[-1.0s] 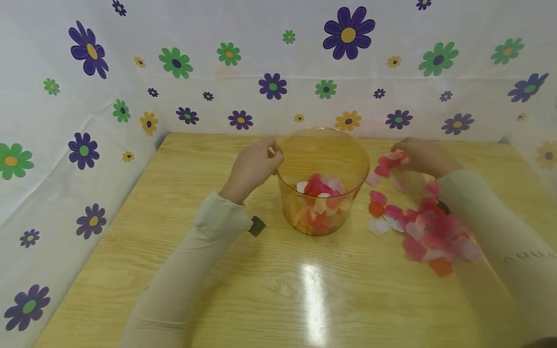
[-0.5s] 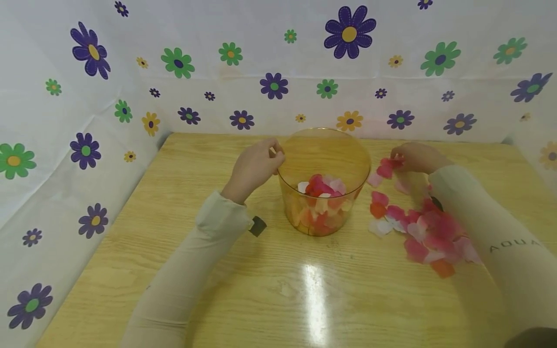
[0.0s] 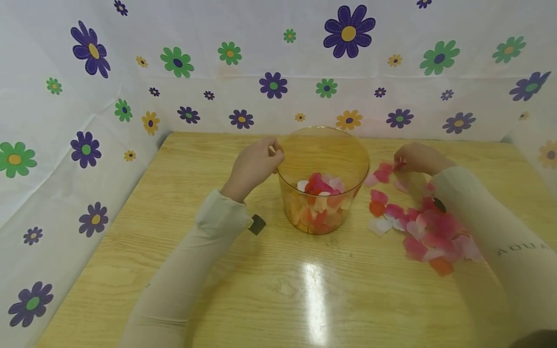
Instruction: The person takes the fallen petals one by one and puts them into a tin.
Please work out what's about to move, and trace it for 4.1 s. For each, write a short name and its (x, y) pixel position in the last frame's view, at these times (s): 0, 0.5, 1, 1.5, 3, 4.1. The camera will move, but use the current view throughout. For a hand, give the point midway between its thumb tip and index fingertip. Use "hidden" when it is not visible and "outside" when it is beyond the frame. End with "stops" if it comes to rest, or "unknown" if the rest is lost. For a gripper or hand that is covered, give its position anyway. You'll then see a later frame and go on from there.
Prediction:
small bunch of pink petals: (398, 165) (400, 158) (381, 148) (344, 161) (330, 183) hidden
right hand: (379, 169) (378, 168) (357, 157) (325, 167) (317, 173) unknown

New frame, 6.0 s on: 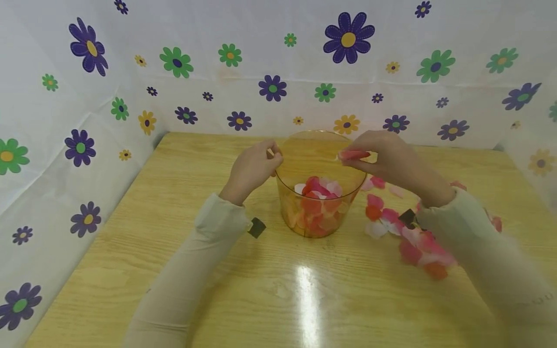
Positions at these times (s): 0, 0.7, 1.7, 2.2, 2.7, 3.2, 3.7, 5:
small bunch of coral-pink petals: (353, 155) (324, 188) hidden hidden hidden hidden hidden hidden
bunch of red and pale pink petals: hidden hidden (431, 207) (431, 211) (429, 205) (427, 198) (426, 197) (388, 128)
right hand: (333, 164) (327, 167) (407, 201) (404, 213) unknown

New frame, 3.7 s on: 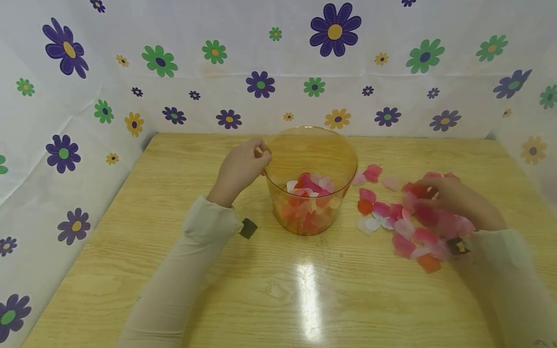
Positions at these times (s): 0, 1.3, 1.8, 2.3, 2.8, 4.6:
bunch of red and pale pink petals: (418, 190) (376, 122) (320, 148) (307, 184) (307, 184) hidden
right hand: (394, 198) (359, 130) (307, 156) (307, 168) (350, 150) unknown

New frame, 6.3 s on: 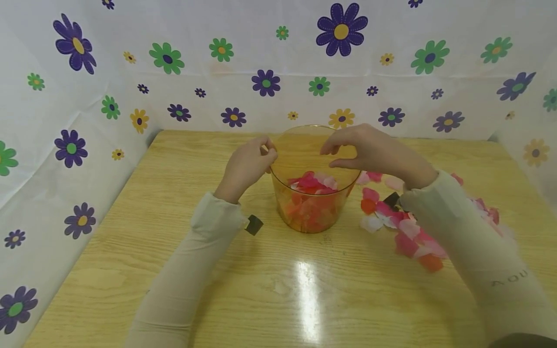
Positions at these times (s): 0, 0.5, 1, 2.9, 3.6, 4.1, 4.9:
bunch of magenta, red and pink petals: (403, 219) (403, 219) (403, 219) (415, 206) (420, 179) (358, 118) (313, 182)
right hand: (316, 164) (357, 169) (379, 205) (389, 198) (393, 174) (335, 124) (312, 153)

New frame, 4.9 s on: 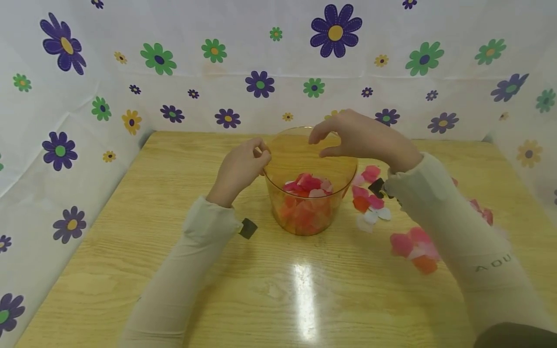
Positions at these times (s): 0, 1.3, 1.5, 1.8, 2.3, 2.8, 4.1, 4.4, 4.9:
bunch of pink and orange-red petals: (363, 189) (363, 185) (361, 188) (361, 193) (359, 191) (360, 189) (329, 143) (314, 182) (314, 182)
right hand: (306, 155) (345, 180) (342, 188) (341, 195) (341, 194) (346, 192) (312, 153) (307, 162) (324, 155)

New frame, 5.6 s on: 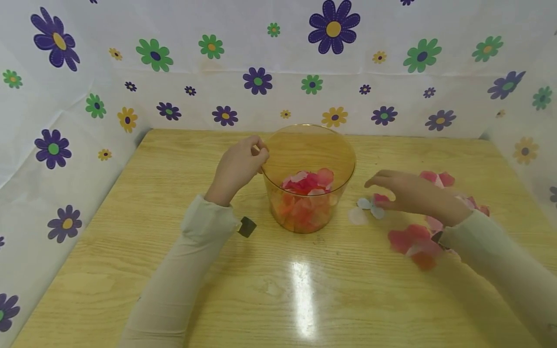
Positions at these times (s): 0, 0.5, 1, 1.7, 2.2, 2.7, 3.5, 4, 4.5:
bunch of white petals with a pink one: (374, 205) (373, 204) (371, 201) (369, 201) (371, 204) (370, 203) (376, 127) (321, 161) (302, 180)
right hand: (356, 195) (356, 208) (357, 203) (355, 202) (355, 199) (356, 201) (361, 133) (311, 157) (319, 156)

